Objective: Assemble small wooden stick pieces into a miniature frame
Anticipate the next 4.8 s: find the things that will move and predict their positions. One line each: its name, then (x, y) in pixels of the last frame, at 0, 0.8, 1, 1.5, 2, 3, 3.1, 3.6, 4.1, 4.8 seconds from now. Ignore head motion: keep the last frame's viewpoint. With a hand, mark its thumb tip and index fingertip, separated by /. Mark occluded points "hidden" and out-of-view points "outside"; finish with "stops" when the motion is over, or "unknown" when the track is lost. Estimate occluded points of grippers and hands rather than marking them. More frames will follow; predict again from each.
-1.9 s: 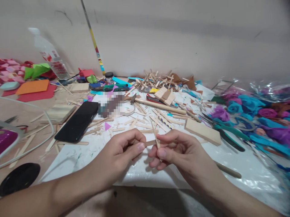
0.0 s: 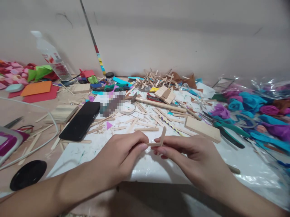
flat wooden craft stick: (154, 145) (145, 134) (154, 143) (152, 144) (153, 148) (158, 159) (161, 169) (163, 170) (157, 164) (153, 163)
pale wooden stick piece: (163, 137) (171, 135) (170, 135) (161, 137) (161, 142) (195, 125) (181, 139) (165, 153) stops
thin wooden crosspiece stick: hidden hidden hidden hidden hidden hidden hidden hidden (191, 140) (177, 133)
left hand: (144, 144)/(148, 151) (140, 136)/(138, 146) (146, 142)/(143, 151) (145, 150)/(143, 155) (144, 149)/(145, 158) (151, 153)/(149, 163) (155, 164)/(152, 174) (158, 169)/(158, 177) (148, 167)/(158, 166) (145, 162)/(147, 167)
right hand: (157, 148)/(156, 155) (163, 141)/(165, 144) (167, 139)/(166, 143) (155, 150)/(160, 143) (155, 152)/(153, 146) (197, 135)/(198, 137) (186, 146)/(185, 148) (189, 141)/(185, 132) (195, 146)/(191, 142) (179, 137)/(176, 138)

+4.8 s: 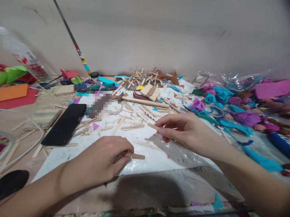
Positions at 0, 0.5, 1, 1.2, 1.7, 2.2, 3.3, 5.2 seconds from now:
flat wooden craft stick: (137, 156) (137, 155) (137, 134) (138, 136) (144, 144) (142, 139) (138, 129) (142, 138)
thin wooden crosspiece stick: (155, 127) (145, 129) (149, 121) (148, 123) (146, 131) (141, 135) (148, 119) (151, 132)
left hand: (130, 156)/(132, 160) (130, 154)/(134, 159) (135, 142)/(130, 146) (135, 143)/(129, 146) (138, 144)/(133, 146) (135, 141)/(133, 143) (133, 134)/(128, 136) (135, 143)/(132, 148)
right hand: (156, 130)/(155, 131) (149, 132)/(147, 131) (152, 125)/(151, 125) (151, 126)/(151, 127) (151, 132)/(148, 132) (148, 138)/(143, 136) (151, 127)/(147, 124) (146, 136)/(151, 141)

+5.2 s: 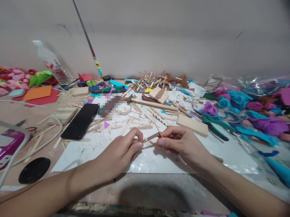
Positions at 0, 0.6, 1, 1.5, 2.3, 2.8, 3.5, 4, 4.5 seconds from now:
flat wooden craft stick: (151, 137) (152, 141) (151, 141) (156, 139) (155, 138) (155, 137) (152, 137) (177, 114) (167, 121)
thin wooden crosspiece stick: (159, 133) (157, 138) (152, 138) (149, 140) (148, 141) (149, 137) (147, 135) (173, 110) (165, 119)
left hand: (144, 142)/(141, 147) (144, 143)/(140, 149) (147, 143)/(143, 149) (147, 140)/(144, 150) (148, 142)/(144, 148) (148, 143)/(145, 151) (150, 143)/(142, 151) (141, 133)/(140, 135) (151, 149)/(150, 148)
right hand: (154, 137)/(160, 142) (153, 144)/(160, 147) (147, 150)/(151, 151) (141, 156)/(144, 155) (142, 155)/(143, 160) (144, 149)/(147, 159) (147, 145)/(149, 161) (167, 121)/(168, 126) (163, 125)/(165, 134)

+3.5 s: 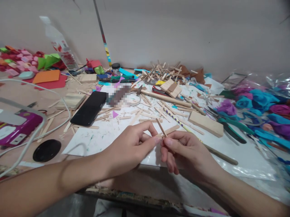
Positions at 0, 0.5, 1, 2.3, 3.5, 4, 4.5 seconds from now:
flat wooden craft stick: (169, 131) (203, 109) (186, 116) (172, 124) (169, 120) (171, 124) (177, 122)
pale wooden stick piece: hidden (162, 140) hidden hidden hidden hidden (163, 127)
thin wooden crosspiece stick: (162, 128) (198, 104) (183, 114) (164, 125) (162, 122) (171, 117) (173, 116)
left hand: (167, 137)/(156, 144) (157, 126)/(154, 128) (161, 143)/(160, 142) (163, 134)/(162, 140) (173, 130)/(163, 136) (163, 143)/(158, 139) (158, 131)/(157, 130)
right hand: (163, 139)/(162, 156) (190, 115)/(188, 122) (181, 120)/(180, 130) (164, 131)/(158, 130) (165, 138)/(165, 128) (176, 125)/(174, 120) (180, 122)/(175, 118)

